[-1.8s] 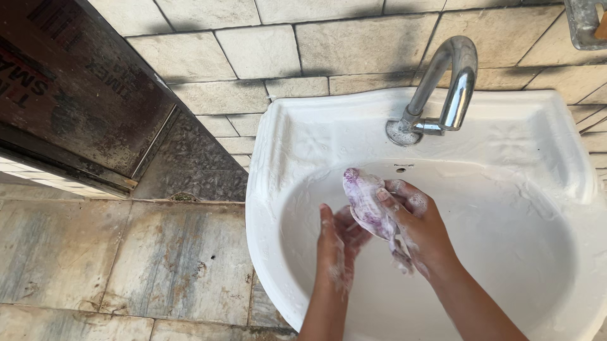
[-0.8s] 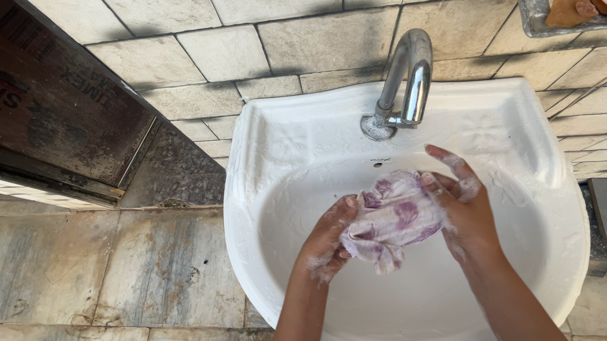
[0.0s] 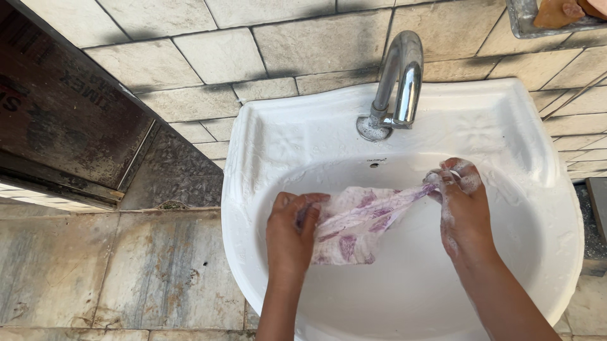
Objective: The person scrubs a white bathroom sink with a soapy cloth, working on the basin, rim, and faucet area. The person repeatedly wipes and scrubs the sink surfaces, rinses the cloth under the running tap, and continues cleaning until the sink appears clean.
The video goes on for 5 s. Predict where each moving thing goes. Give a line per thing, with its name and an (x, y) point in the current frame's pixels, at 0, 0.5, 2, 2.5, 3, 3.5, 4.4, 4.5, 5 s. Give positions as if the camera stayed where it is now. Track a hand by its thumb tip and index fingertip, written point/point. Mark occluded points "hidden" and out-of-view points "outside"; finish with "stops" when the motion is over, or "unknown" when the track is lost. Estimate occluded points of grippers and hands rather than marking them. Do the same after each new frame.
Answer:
white and purple soapy cloth: (353, 224) (358, 192) (257, 134) (256, 137) (254, 141) (251, 143) (251, 154) (254, 145) (245, 150)
left hand: (316, 214)/(323, 205) (305, 222)/(335, 194) (268, 146)/(266, 117) (266, 154)/(260, 124) (276, 151)/(266, 130) (272, 155)/(265, 134) (265, 167)/(238, 136) (267, 156)/(236, 125) (276, 154)/(243, 133)
right hand: (441, 170)/(441, 164) (337, 275)/(315, 252) (414, 169)/(409, 139) (415, 168)/(397, 128) (414, 170)/(396, 128) (413, 171)/(396, 128) (321, 177)/(301, 131) (325, 180)/(306, 134) (321, 176)/(303, 128)

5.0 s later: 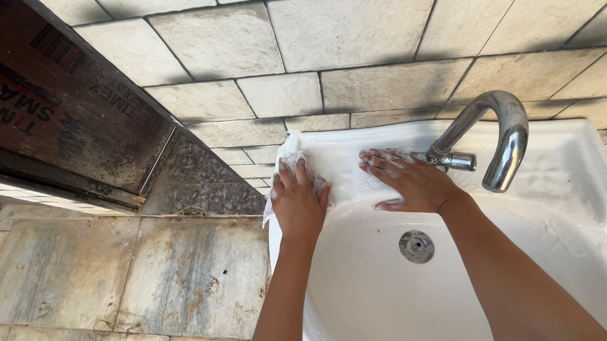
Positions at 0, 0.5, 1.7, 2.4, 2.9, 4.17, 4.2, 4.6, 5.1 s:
white and purple soapy cloth: (297, 180) (295, 200) (299, 173) (321, 145) (319, 150) (295, 152) (294, 152) (292, 221) (293, 164)
left hand: (328, 185)/(296, 162) (310, 189)/(278, 169) (317, 189)/(273, 168) (351, 166)/(332, 137) (333, 169)/(318, 136) (314, 154)/(280, 151) (314, 153)/(280, 150) (316, 222)/(272, 206) (313, 170)/(273, 159)
right hand: (376, 212)/(359, 161) (373, 209)/(359, 160) (376, 211)/(363, 162) (381, 210)/(372, 163) (383, 210)/(376, 164) (378, 207)/(368, 160) stops

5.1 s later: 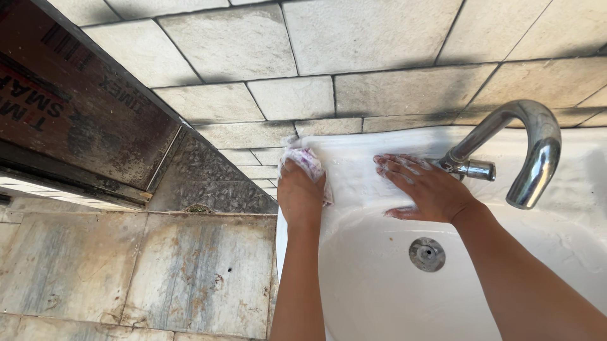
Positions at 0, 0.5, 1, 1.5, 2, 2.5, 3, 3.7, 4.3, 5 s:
white and purple soapy cloth: (304, 168) (302, 252) (302, 168) (320, 287) (303, 215) (333, 306) (309, 239) (339, 297) (315, 287) (310, 243)
left hand: (324, 175)/(284, 162) (326, 260)/(279, 249) (328, 173)/(294, 172) (347, 287)/(293, 292) (335, 226)/(274, 211) (360, 302)/(304, 314) (335, 242)/(279, 228) (359, 292)/(303, 280) (340, 289)/(293, 293) (325, 243)/(282, 245)
right hand: (388, 213)/(380, 164) (387, 209)/(382, 162) (385, 205)/(379, 159) (388, 197)/(384, 154) (385, 199)/(380, 156) (389, 199)/(382, 155) (390, 196)/(383, 153) (390, 197)/(378, 156) (372, 202)/(360, 164) (368, 199)/(353, 161)

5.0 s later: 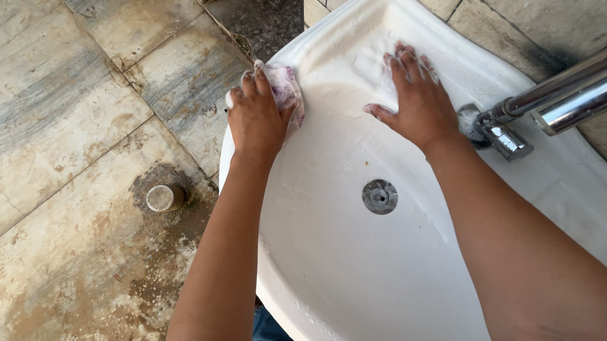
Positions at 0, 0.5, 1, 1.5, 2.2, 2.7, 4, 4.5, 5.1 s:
white and purple soapy cloth: (279, 95) (257, 199) (303, 85) (266, 214) (259, 211) (288, 101) (248, 102) (258, 149) (298, 314)
left hand: (291, 109)/(253, 68) (272, 211)/(221, 191) (317, 110)/(277, 52) (285, 229)/(232, 207) (275, 219)/(223, 205) (302, 122)/(253, 74) (197, 144)/(195, 110) (209, 95)/(262, 75) (240, 205)/(268, 176)
right hand: (369, 107)/(393, 53) (366, 108)/(390, 54) (368, 102)/(392, 49) (368, 102)/(392, 47) (367, 103)/(393, 49) (366, 101)/(393, 45) (222, 136)/(220, 104) (230, 149)/(267, 105) (291, 330)/(316, 281)

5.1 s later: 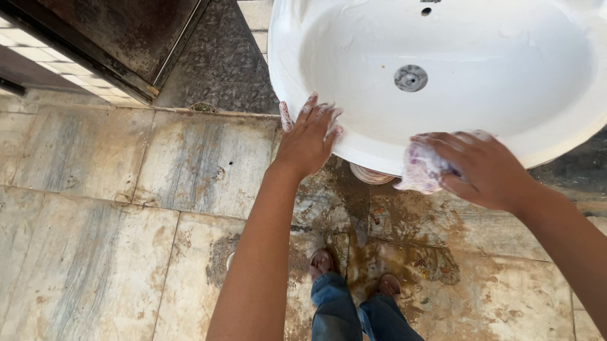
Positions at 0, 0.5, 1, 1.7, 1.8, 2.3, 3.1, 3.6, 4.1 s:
white and purple soapy cloth: (432, 165) (401, 159) (516, 159) (571, 103) (593, 87) (604, 43) (518, 120) (343, 99) (473, 66)
left hand: (341, 127)/(336, 107) (348, 143)/(344, 122) (418, 148)/(403, 140) (514, 135)/(483, 143) (537, 136)/(505, 142) (593, 131)/(567, 91) (401, 185)/(402, 168) (336, 31)/outside (367, 19)/outside
right hand: (438, 176)/(423, 138) (362, 156)/(370, 143) (514, 141)/(507, 130) (545, 95)/(529, 88) (572, 80)/(563, 60) (591, 34)/outside (486, 130)/(496, 113) (320, 82)/(343, 84) (451, 58)/(469, 70)

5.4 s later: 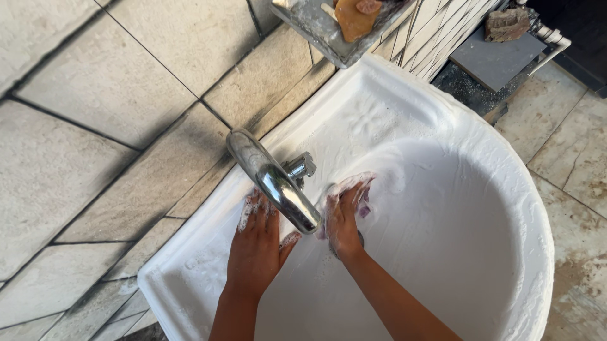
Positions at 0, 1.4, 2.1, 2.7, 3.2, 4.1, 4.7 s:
white and purple soapy cloth: (348, 201) (351, 123) (328, 143) (359, 118) (367, 105) (341, 146) (305, 190)
left hand: (299, 238)/(271, 201) (298, 230)/(271, 197) (301, 230)/(272, 195) (299, 229)/(273, 199) (298, 232)/(273, 203) (301, 228)/(273, 193) (282, 250)/(257, 209)
right hand: (357, 183)/(369, 175) (340, 149)/(336, 127) (332, 159)/(322, 155) (345, 111)/(351, 82) (374, 92)/(371, 70) (325, 172)/(319, 153) (301, 212)/(302, 195)

